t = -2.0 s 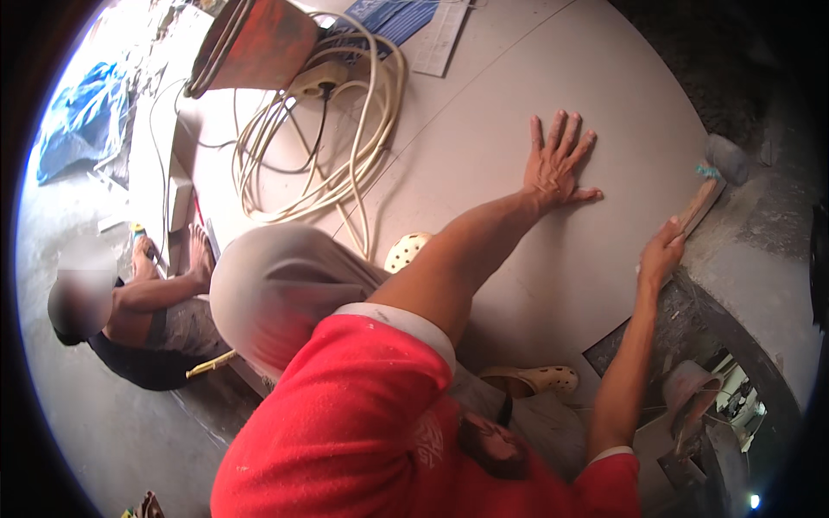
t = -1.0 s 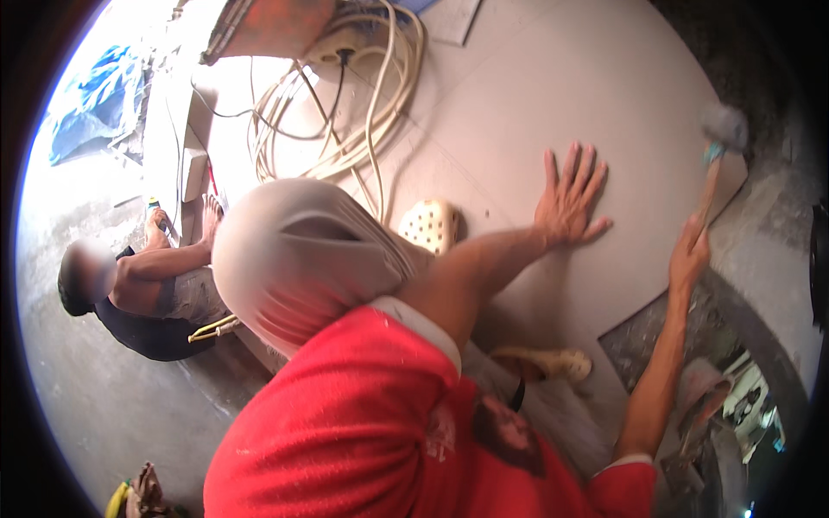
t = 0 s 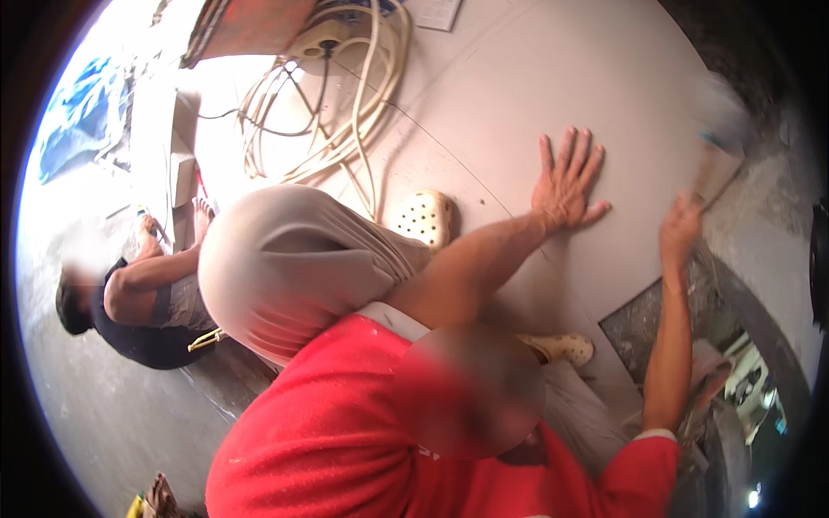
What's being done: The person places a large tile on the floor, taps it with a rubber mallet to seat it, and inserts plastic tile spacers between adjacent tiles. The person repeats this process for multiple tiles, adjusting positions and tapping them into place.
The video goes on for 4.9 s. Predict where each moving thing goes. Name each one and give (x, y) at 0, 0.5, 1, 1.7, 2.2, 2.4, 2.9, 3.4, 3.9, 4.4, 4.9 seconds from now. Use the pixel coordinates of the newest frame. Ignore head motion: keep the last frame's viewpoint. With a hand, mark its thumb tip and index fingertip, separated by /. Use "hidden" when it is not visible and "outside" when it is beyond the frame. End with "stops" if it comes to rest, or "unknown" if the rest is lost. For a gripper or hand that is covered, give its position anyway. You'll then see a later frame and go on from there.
rubber mallet with wooden handle: (710, 155) (676, 207) (675, 211) (672, 195) (763, 173) (706, 133) (690, 115) (708, 113) (752, 126) (747, 130) (720, 103)
left hand: (608, 202)/(598, 141) (586, 229)/(589, 165) (582, 211)/(583, 150) (595, 210)/(594, 144) (602, 213)/(595, 148) (605, 218)/(598, 151) (598, 217)/(594, 155) (630, 155)/(608, 82) (627, 154)/(605, 81) stops
right hand: (683, 186)/(691, 187) (671, 259)/(683, 257) (666, 224)/(671, 229) (662, 219)/(663, 226) (719, 203)/(716, 197) (688, 173)/(694, 172) (677, 166)/(682, 178) (687, 157)/(685, 167) (708, 169)/(700, 170) (711, 147)/(702, 154) (693, 146)/(690, 157)

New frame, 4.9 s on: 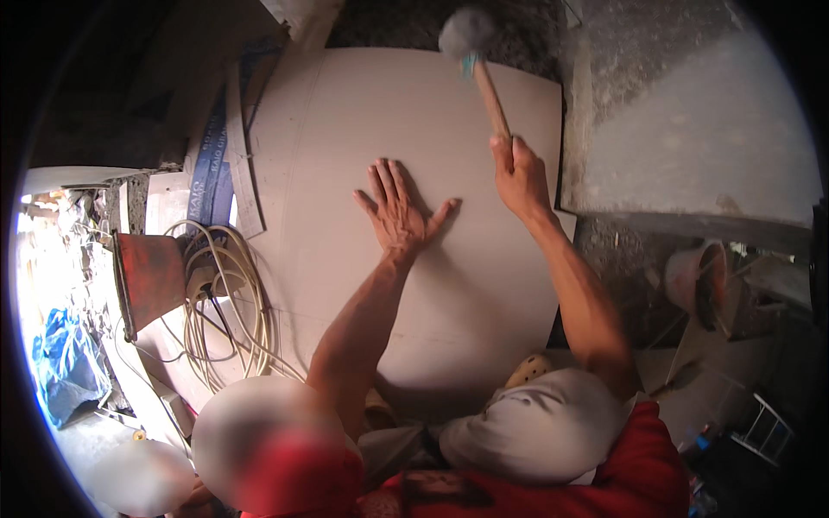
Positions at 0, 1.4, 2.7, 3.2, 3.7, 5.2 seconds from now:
rubber mallet with wooden handle: (482, 78) (612, 293) (519, 277) (548, 226) (534, 257) (544, 255)
left hand: (453, 203)/(389, 162) (477, 296)/(467, 235) (467, 335)/(451, 266) (471, 336)/(455, 264) (465, 333)/(451, 264) (462, 335)/(449, 260)
right hand: (491, 143)/(501, 152) (601, 338)/(609, 340) (536, 313)/(547, 311) (567, 299)/(572, 296) (563, 303)/(569, 294) (575, 306)/(582, 302)

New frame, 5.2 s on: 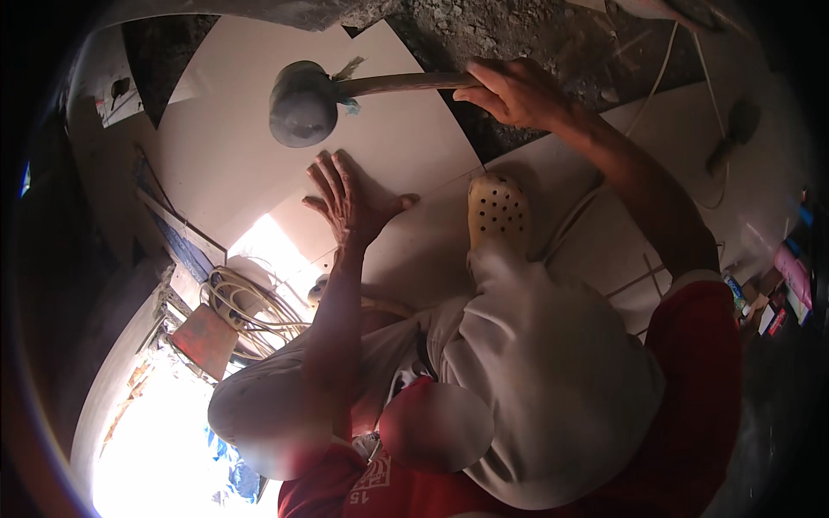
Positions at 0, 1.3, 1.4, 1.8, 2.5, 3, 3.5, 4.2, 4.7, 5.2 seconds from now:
rubber mallet with wooden handle: (365, 85) (232, 4) (268, 52) (269, 67) (236, 25) (270, 99) (225, 72) (274, 107) (446, 83) (513, 18)
left hand: (410, 202)/(336, 154) (261, 193)/(242, 228) (263, 193)/(244, 227) unknown
right hand: (461, 97)/(481, 85) (300, 62)/(312, 47) (305, 72)/(317, 55) (306, 78)/(314, 64) (290, 84)/(295, 69) (296, 107)/(310, 94) (278, 102)/(301, 91) (333, 124)/(346, 112) (513, 108)/(523, 94) (562, 71)/(580, 59)

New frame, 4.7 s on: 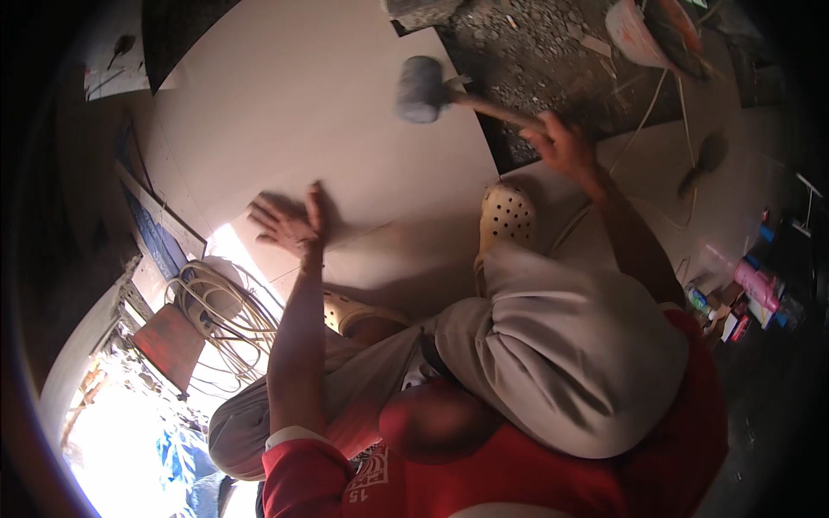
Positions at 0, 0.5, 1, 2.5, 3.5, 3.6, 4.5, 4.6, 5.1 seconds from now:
rubber mallet with wooden handle: (466, 101) (537, 54) (413, 111) (560, 55) stops
left hand: (316, 189)/(258, 198) (422, 206)/(390, 148) (426, 207)/(381, 147) (435, 192)/(424, 148) (309, 106)/(304, 94) (245, 130)/(240, 119) (294, 240)/(279, 246) (294, 242)/(280, 247) (291, 253)/(275, 256)
right hand: (525, 132)/(533, 120) (565, 104)/(579, 96) (474, 137)/(489, 128) (522, 119)/(527, 113) (319, 73)/(313, 72) (243, 98)/(247, 99) (248, 264)/(248, 262) (251, 266)/(251, 264) (261, 256)/(255, 263)

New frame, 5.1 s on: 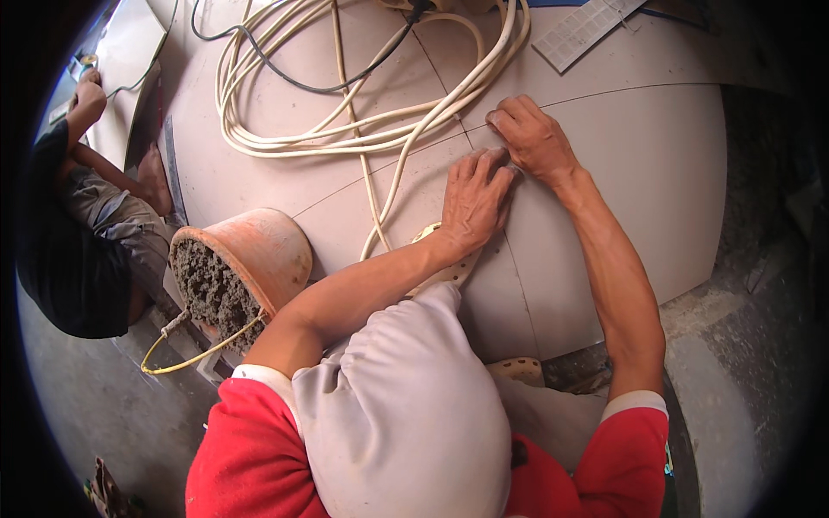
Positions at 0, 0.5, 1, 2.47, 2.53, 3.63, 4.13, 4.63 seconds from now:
small dark tile spacer: hidden hidden hidden (466, 116) (484, 113) hidden hidden (698, 86)
left hand: (507, 191)/(512, 173) (500, 194)/(505, 173) (495, 181)/(496, 165) (424, 95)/(431, 92) (446, 84)/(449, 79) (676, 66)/(662, 58) (666, 43)/(664, 31) (645, 169)/(667, 123)
right hand: (503, 134)/(496, 123) (494, 136)/(490, 126) (559, 168)/(560, 154) (568, 273)/(568, 265) (567, 267)/(567, 260) (563, 243)/(568, 241) (561, 249)/(568, 245) (567, 379)/(569, 387)

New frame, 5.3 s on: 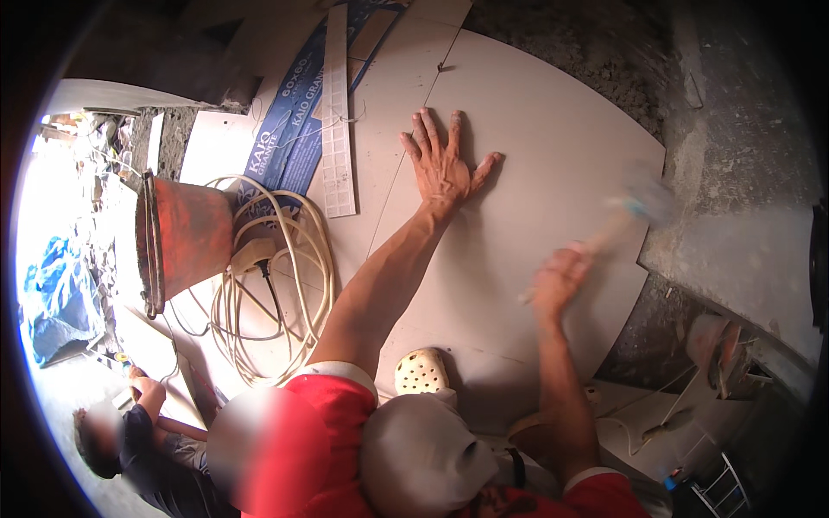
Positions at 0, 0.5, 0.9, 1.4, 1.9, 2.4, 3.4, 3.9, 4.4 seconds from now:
rubber mallet with wooden handle: (618, 223) (597, 181) (620, 180) (576, 192) (627, 220) (634, 241) (615, 203) (651, 264) (577, 240)
right hand: (582, 243)/(569, 240) (568, 217)/(552, 226) (571, 213)/(557, 224) (564, 222)/(554, 231) (577, 275)/(569, 271) (596, 278)/(590, 271) (587, 272)/(580, 272) (588, 303)/(582, 293) (574, 284)/(575, 276)

